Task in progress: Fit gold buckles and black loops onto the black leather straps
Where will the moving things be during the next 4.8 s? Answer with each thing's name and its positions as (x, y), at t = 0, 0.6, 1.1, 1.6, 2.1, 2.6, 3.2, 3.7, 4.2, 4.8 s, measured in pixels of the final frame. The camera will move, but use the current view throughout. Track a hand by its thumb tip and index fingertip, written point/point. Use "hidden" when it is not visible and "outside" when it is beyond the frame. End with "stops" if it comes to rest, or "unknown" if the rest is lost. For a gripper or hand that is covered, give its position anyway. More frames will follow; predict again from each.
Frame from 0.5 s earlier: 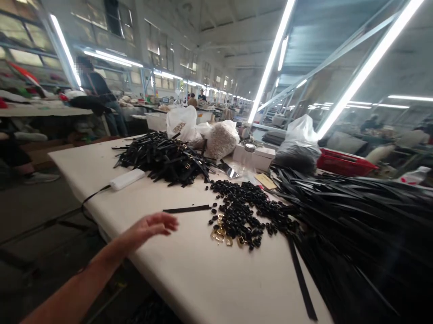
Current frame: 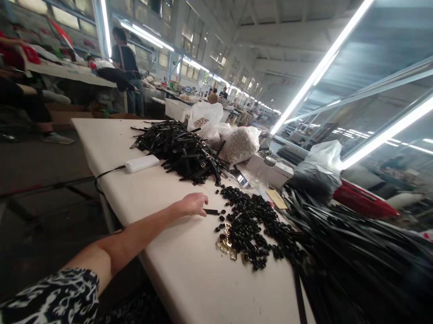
short black leather strap: (208, 212) (241, 252) (247, 266) (250, 271) (273, 274) (251, 278) (256, 288) (261, 291) (260, 286) (261, 292)
left hand: (206, 216)/(208, 207) (248, 229)/(247, 218) (255, 248)/(251, 239) (253, 239)/(250, 235) (262, 288)/(256, 285) (256, 277)/(256, 279) (256, 277)/(255, 275) (259, 273)/(260, 277) (259, 257)/(248, 265) (263, 267)/(253, 275)

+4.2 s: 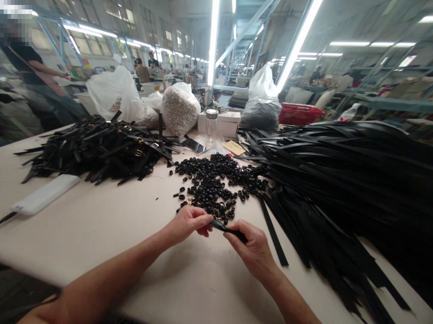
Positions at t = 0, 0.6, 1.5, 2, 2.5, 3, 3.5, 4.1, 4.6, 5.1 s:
short black leather strap: (234, 233) (233, 238) (238, 236) (237, 238) (235, 239) (231, 243) (226, 244) (231, 236) (233, 238) (232, 233)
small black loop: hidden hidden (195, 205) (217, 223) (221, 227) (222, 235) hidden hidden hidden hidden
gold buckle: hidden hidden hidden hidden hidden hidden hidden (189, 203) (193, 207) (208, 211)
left hand: (214, 215)/(210, 227) (219, 223)/(216, 234) (199, 202)/(198, 203) (220, 222)/(220, 228) (222, 227)/(223, 224) (223, 234)/(219, 230) (218, 239)/(218, 240) (190, 205)/(194, 201) (197, 202)/(197, 202) (210, 203)/(207, 207)
right hand: (228, 232)/(226, 233) (221, 235)/(218, 231) (228, 230)/(228, 235) (227, 230)/(225, 235) (226, 230)/(226, 236) (217, 239)/(223, 213) (216, 240)/(216, 231) (223, 231)/(223, 235) (224, 230)/(222, 237) (225, 228)/(224, 239)

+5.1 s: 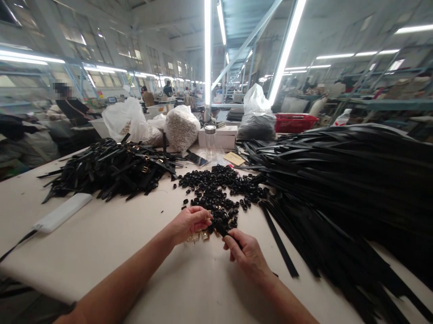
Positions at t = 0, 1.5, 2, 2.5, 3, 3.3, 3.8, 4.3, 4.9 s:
short black leather strap: (233, 240) (239, 261) (224, 237) (225, 241) (219, 230) (221, 232) (223, 233) (229, 237) (230, 243)
gold buckle: (209, 220) (219, 228) (217, 230) (221, 233) (223, 233) (227, 234) (223, 229) (225, 231) hidden
left hand: (210, 212)/(208, 216) (218, 225)/(218, 225) (218, 221)/(220, 226) (223, 232)/(224, 225) (227, 234)/(220, 231) (228, 238)/(225, 234) (222, 227)/(219, 226) (225, 231)/(223, 231) (227, 238)/(232, 231)
right hand: (226, 236)/(226, 247) (228, 231)/(225, 237) (223, 237)/(219, 243) (222, 241)/(218, 248) (222, 240)/(217, 249) (225, 237)/(222, 249) (227, 239)/(226, 250) (225, 237)/(224, 244) (227, 239)/(228, 249)

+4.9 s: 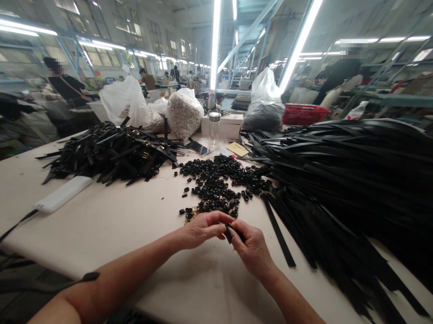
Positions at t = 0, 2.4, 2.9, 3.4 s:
short black leather strap: (231, 233) hidden (236, 199) (241, 197)

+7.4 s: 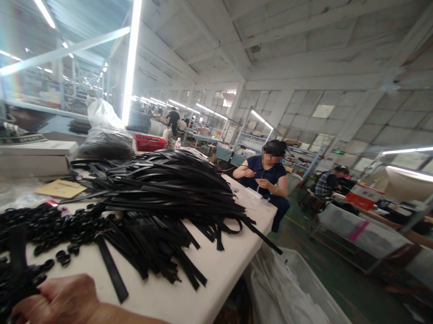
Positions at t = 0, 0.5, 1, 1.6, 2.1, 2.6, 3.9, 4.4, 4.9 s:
short black leather strap: hidden hidden (4, 285) (1, 285) outside outside outside outside outside

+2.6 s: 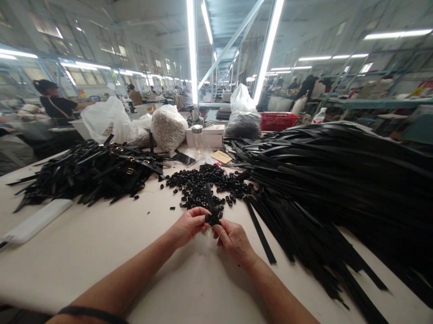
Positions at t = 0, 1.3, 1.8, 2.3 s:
short black leather strap: (212, 208) (212, 214) (213, 216) (214, 219)

